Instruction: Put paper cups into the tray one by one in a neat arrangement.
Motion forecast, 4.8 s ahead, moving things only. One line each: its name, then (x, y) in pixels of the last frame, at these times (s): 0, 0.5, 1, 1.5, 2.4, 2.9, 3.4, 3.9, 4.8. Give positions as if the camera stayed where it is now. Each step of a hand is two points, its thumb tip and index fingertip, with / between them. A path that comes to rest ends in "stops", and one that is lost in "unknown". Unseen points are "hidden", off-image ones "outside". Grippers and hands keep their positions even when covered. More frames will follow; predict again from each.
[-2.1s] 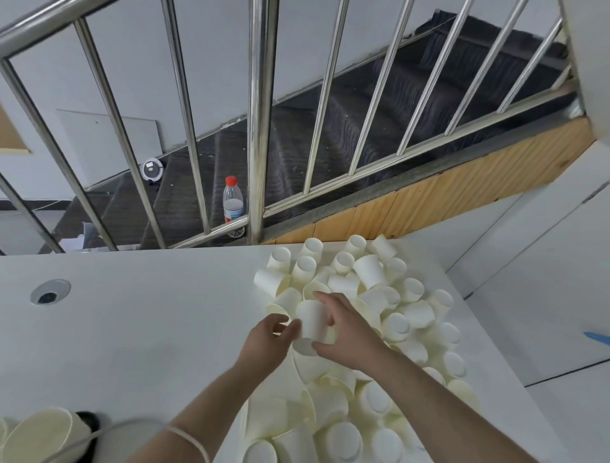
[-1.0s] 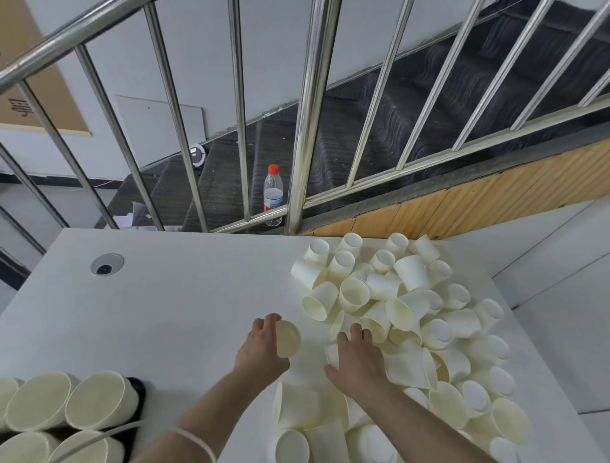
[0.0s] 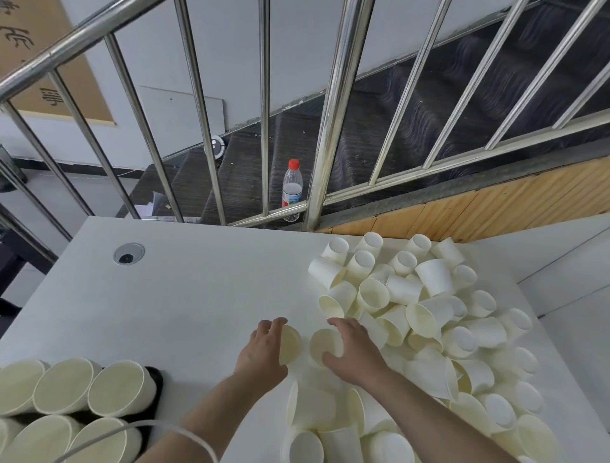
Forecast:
white paper cup: (287, 345) (290, 343) (270, 377) outside outside outside outside outside outside
white paper cup: (326, 347) (328, 345) (320, 387) outside outside outside outside outside outside
left hand: (283, 362)/(284, 316) (292, 359)/(291, 313) (272, 417)/(265, 354) outside outside outside outside outside (276, 396)/(281, 355)
right hand: (322, 350)/(328, 315) (323, 357)/(322, 315) (318, 413)/(312, 352) outside/(196, 456) outside outside outside outside/(262, 462) (315, 418)/(310, 372)

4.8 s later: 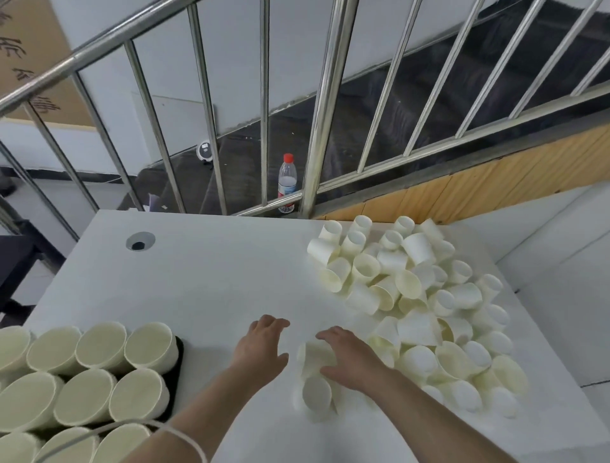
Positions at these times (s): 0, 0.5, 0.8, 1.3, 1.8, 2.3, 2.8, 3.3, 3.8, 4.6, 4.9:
white paper cup: (315, 357) (310, 348) (304, 327) (281, 309) (286, 299) (287, 297) (289, 299) (289, 302) (293, 304) (226, 416) (103, 447)
white paper cup: (335, 274) (335, 274) (335, 274) (335, 274) (335, 274) (331, 273) (320, 304) (319, 305) (325, 302) (286, 391) (197, 409)
left hand: (288, 347)/(289, 314) (288, 340)/(284, 314) (306, 322)/(289, 307) (290, 317)/(274, 284) (292, 307)/(285, 274) (293, 304)/(286, 271) (295, 307)/(289, 273) (292, 312)/(291, 277) (295, 316)/(294, 280) (229, 440)/(228, 376) outside/(106, 398)
right hand: (322, 364)/(315, 329) (311, 357)/(306, 326) (304, 343)/(304, 309) (322, 315)/(322, 290) (336, 277)/(345, 270) (345, 270)/(343, 269) (332, 289)/(329, 287) (318, 314)/(311, 281) (323, 312)/(320, 276) (280, 431)/(276, 366) (171, 459)/(175, 387)

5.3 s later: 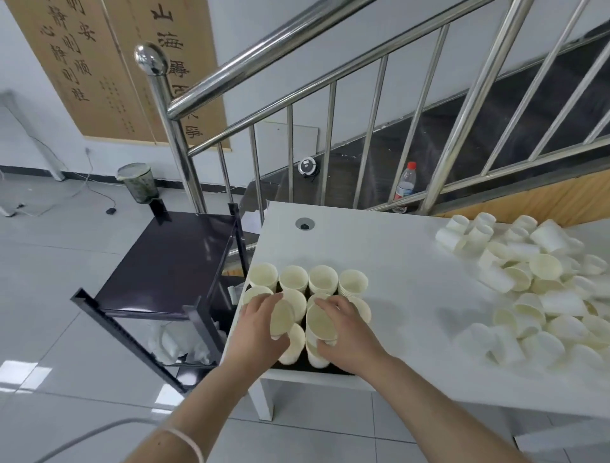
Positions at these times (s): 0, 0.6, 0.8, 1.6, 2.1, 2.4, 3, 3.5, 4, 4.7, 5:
white paper cup: (279, 319) (256, 331) (257, 335) (258, 334) (251, 338) stops
white paper cup: (322, 320) (287, 333) (284, 338) (286, 339) stops
white paper cup: (496, 279) (496, 279) (496, 279) (496, 279) (496, 279) (496, 279) (496, 279) (496, 279) (487, 277) (468, 259) (437, 263)
left hand: (284, 331)/(280, 289) (259, 339)/(252, 298) (261, 341)/(254, 303) (270, 334)/(265, 307) (371, 319)/(369, 292) (454, 326)/(449, 298) (493, 296)/(486, 273) (475, 260)/(468, 244) (468, 257)/(459, 243) (481, 255)/(457, 240) (447, 266)/(434, 243)
right hand: (319, 337)/(314, 295) (285, 346)/(279, 306) (282, 347)/(278, 308) (295, 344)/(287, 312) (399, 332)/(395, 296) (480, 339)/(477, 302) (534, 311)/(532, 282) (510, 278)/(510, 258) (490, 279)/(489, 260) (478, 267)/(473, 244) (499, 256)/(498, 246)

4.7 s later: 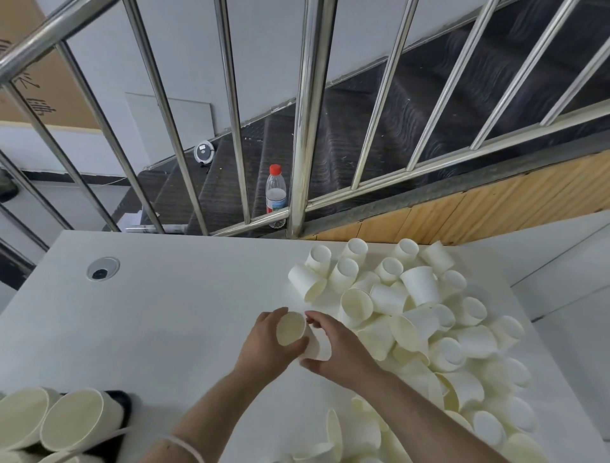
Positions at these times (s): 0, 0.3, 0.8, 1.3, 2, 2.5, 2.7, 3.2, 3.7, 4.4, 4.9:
white paper cup: (297, 334) (262, 337) (260, 340) (262, 343) (273, 351) (241, 413) outside outside outside outside outside
white paper cup: (355, 306) (354, 305) (331, 312) (305, 343) (310, 350) (290, 411) (254, 455) outside outside outside outside
left hand: (305, 336)/(285, 304) (267, 347)/(259, 306) (273, 353)/(262, 308) (267, 355)/(265, 313) (277, 363)/(277, 320) (245, 439)/(246, 377) outside/(194, 421) outside outside outside outside
right hand: (300, 356)/(304, 312) (347, 321)/(352, 301) (339, 322)/(337, 325) (305, 363)/(303, 328) (303, 363)/(299, 321) (284, 434)/(276, 375) outside/(242, 416) outside/(77, 442) outside outside/(34, 453) outside/(40, 451)

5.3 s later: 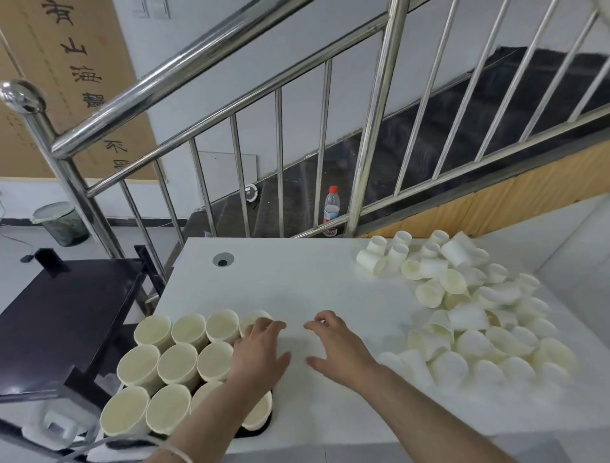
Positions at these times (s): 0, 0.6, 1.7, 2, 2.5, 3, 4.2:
white paper cup: (371, 262) (371, 262) (371, 262) (371, 260) (391, 272) (374, 280) (354, 272)
left hand: (291, 345)/(286, 315) (396, 334)/(388, 307) (371, 271)/(363, 255) (367, 270)/(359, 255) (372, 276)/(363, 261) (367, 280)/(360, 261) (354, 282)/(354, 259)
right hand: (304, 353)/(303, 318) (422, 340)/(420, 309) (373, 270)/(387, 249) (369, 267)/(382, 251) (391, 279)/(387, 255) (374, 288)/(370, 263) (379, 247)/(367, 238)

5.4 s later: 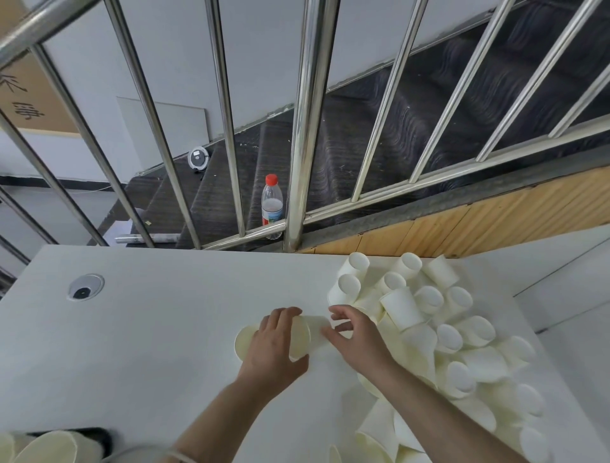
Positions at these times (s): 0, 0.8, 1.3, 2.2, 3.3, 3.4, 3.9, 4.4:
white paper cup: (251, 343) (251, 343) (260, 347) outside outside outside outside outside
white paper cup: (295, 337) (314, 341) (310, 348) outside outside outside outside outside
left hand: (307, 355)/(300, 311) (281, 354)/(273, 313) (267, 357)/(272, 317) outside outside outside outside outside
right hand: (322, 323)/(327, 309) (335, 338)/(332, 347) (307, 361)/(301, 321) outside outside outside outside outside

